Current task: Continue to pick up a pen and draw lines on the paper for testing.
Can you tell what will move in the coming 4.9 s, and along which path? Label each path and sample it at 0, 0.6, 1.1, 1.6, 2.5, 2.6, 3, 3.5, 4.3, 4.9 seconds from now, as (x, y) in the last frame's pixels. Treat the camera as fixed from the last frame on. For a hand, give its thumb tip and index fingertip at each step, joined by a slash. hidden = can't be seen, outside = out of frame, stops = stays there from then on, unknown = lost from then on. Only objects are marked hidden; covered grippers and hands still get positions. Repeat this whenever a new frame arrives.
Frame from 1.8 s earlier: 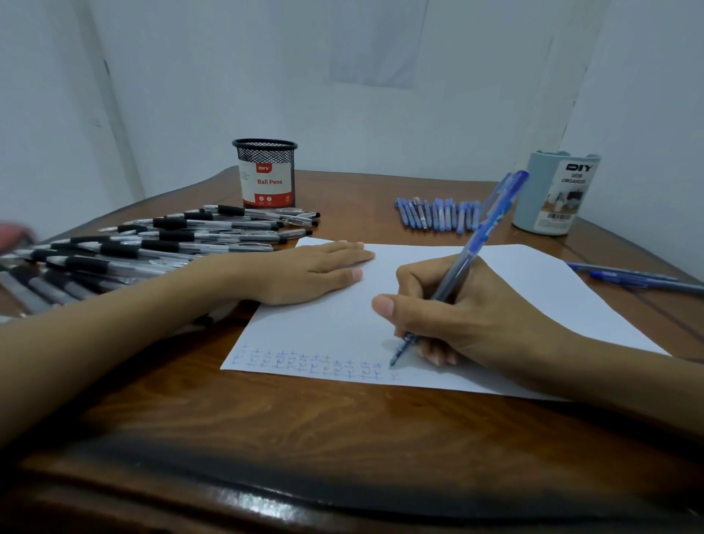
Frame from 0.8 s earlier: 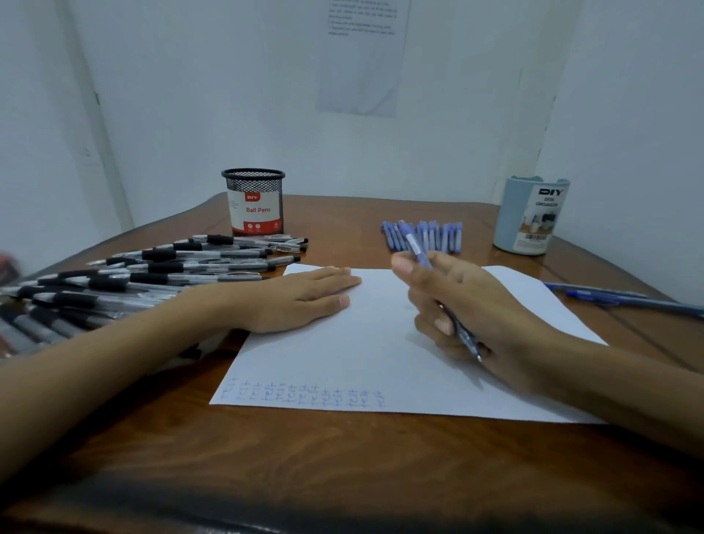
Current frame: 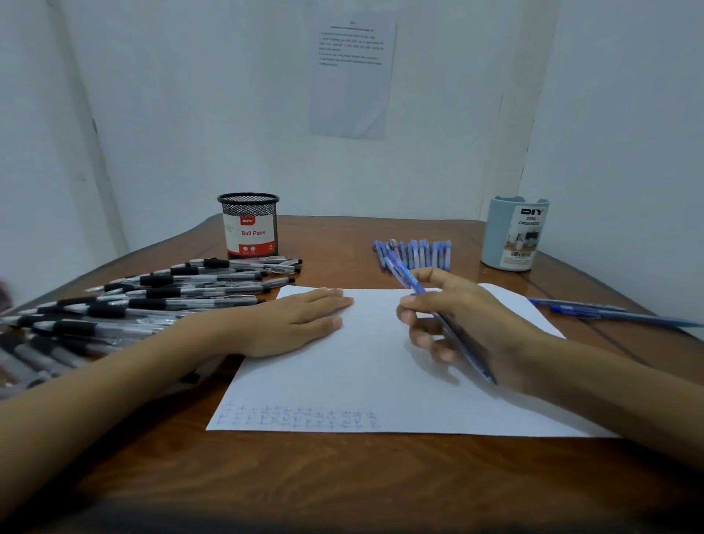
blue ballpoint pen: (440, 317) (446, 326) (454, 291) (456, 261) (464, 264) stops
blue ballpoint pen: (577, 305) (577, 305) (577, 305) (581, 306) (588, 308) (585, 306) (520, 200) (433, 289) (416, 342) (421, 337)
right hand: (395, 294)/(384, 282) (405, 267)/(400, 314) (408, 264)/(402, 286) (459, 255)/(453, 262) (533, 305)/(523, 301) (530, 300)/(523, 298) (508, 190)/(528, 119) (415, 237)/(415, 250) (341, 350)/(395, 385) (345, 349)/(393, 388)

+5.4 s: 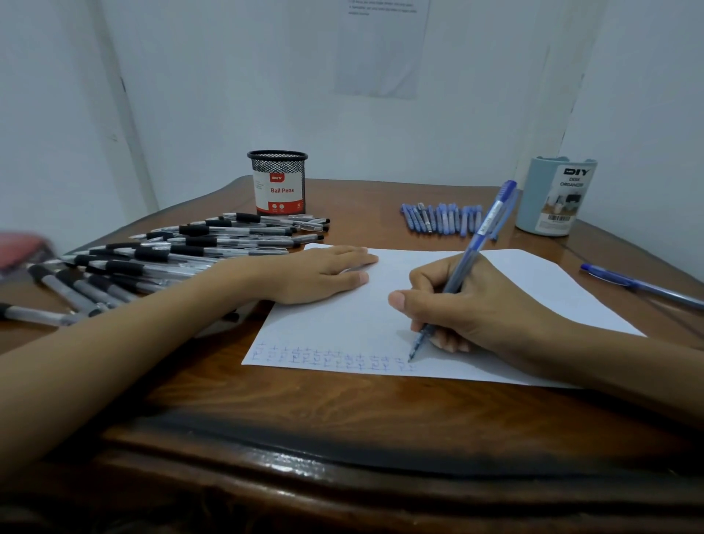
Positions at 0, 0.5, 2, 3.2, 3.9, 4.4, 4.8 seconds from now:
blue ballpoint pen: (463, 270) (468, 265) (505, 208) (507, 228) stops
blue ballpoint pen: (644, 286) (644, 286) hidden (647, 294) (461, 211) (446, 265) (459, 244)
left hand: (367, 275)/(377, 255) (368, 274)/(381, 254) (368, 274)/(383, 253) (376, 277)/(383, 261) (366, 271)/(382, 260) (364, 268)/(382, 257) (357, 263)/(372, 254)
right hand: (380, 293)/(429, 327) (389, 295)/(435, 323) (490, 208)/(501, 221) (631, 290)/(630, 283) (459, 186)/(468, 139) (415, 218)/(411, 253) (378, 248)/(410, 287)

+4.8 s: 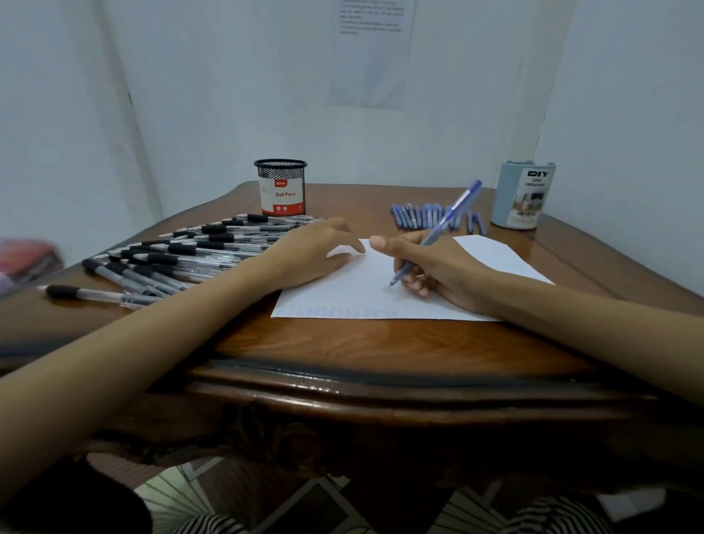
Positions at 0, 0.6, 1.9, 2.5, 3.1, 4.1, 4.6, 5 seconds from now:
blue ballpoint pen: (436, 233) (409, 230) (408, 226) (417, 220) (421, 241) (488, 213) (468, 216) hidden
white sheet of paper: (409, 280) (407, 265) stops
right hand: (370, 237)/(396, 267) (360, 250)/(393, 265) (372, 253)/(394, 263) (367, 220)/(395, 253) (417, 214)/(393, 224) (479, 197)/(489, 227) (458, 220)/(472, 222) (437, 219)/(441, 218)

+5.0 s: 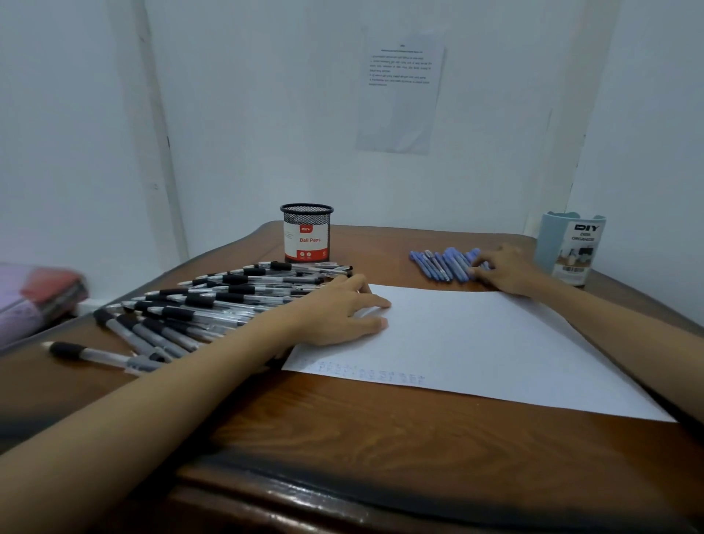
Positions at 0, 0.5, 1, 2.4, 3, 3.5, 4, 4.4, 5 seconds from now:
clear pen with black grip: hidden hidden (323, 274) (456, 278) (405, 286) (387, 294) (384, 306) (388, 304) (392, 302)
left hand: (390, 316)/(397, 299) (362, 311)/(360, 295) (348, 303)/(354, 293) (354, 318)/(362, 299) (359, 310)/(372, 299) (370, 314)/(369, 309) (356, 309)/(365, 302) stops
right hand: (468, 270)/(471, 268) (374, 253)/(361, 244) (355, 273)/(350, 268) (438, 254)/(440, 244) (400, 260)/(377, 285) (342, 291)/(369, 318) (334, 307)/(366, 335) (340, 310)/(373, 330) (344, 308)/(373, 329)

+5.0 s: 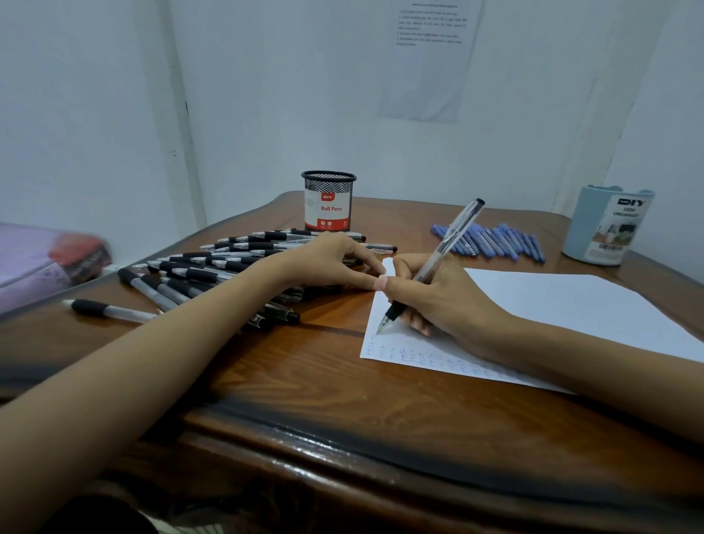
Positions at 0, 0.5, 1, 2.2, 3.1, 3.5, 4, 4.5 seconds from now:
clear pen with black grip: (431, 265) (431, 265) (433, 263) (569, 257) (577, 271) (581, 278) stops
clear pen with black grip: (365, 248) (365, 248) (365, 248) (365, 248) (365, 248) (367, 244) (448, 210) (444, 254)
left hand: (383, 281)/(391, 273) (383, 281)/(393, 273) (384, 282)/(391, 273) (404, 284)/(402, 275) (392, 284)/(398, 274) (385, 286)/(392, 278) (360, 376)/(387, 351) (359, 393)/(390, 337)
right hand: (372, 276)/(403, 297) (370, 275)/(403, 295) (373, 272)/(406, 293) (546, 228)/(523, 256) (456, 236)/(445, 230) (390, 250)/(389, 246) (474, 172)/(466, 190) (431, 215)/(429, 204)

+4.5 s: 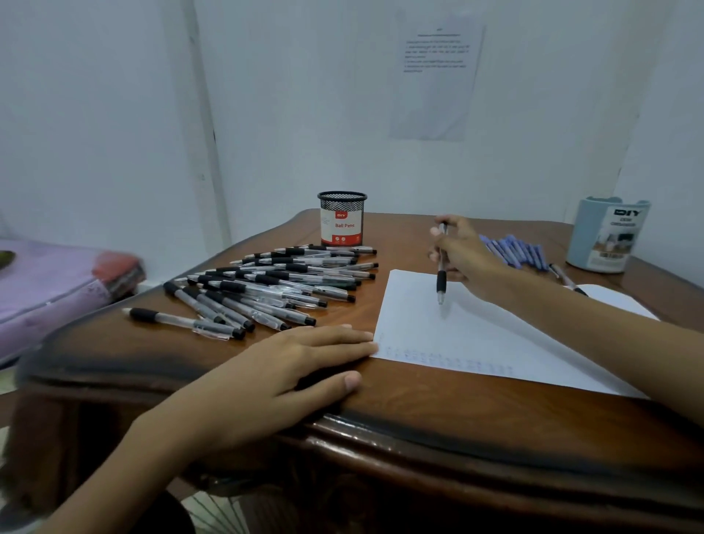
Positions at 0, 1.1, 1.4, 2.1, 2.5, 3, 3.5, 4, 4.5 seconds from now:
clear pen with black grip: (442, 264) (436, 269) (442, 265) (416, 277) (424, 270) (413, 281) (412, 297) (412, 277) (410, 277)
right hand: (433, 229)/(432, 220) (398, 248)/(412, 238) (413, 249)/(418, 254) (368, 283)/(399, 299) (375, 284)/(400, 295) (371, 281)/(403, 240) (377, 274)/(389, 237) (391, 237)/(386, 270) (360, 285)/(397, 300)

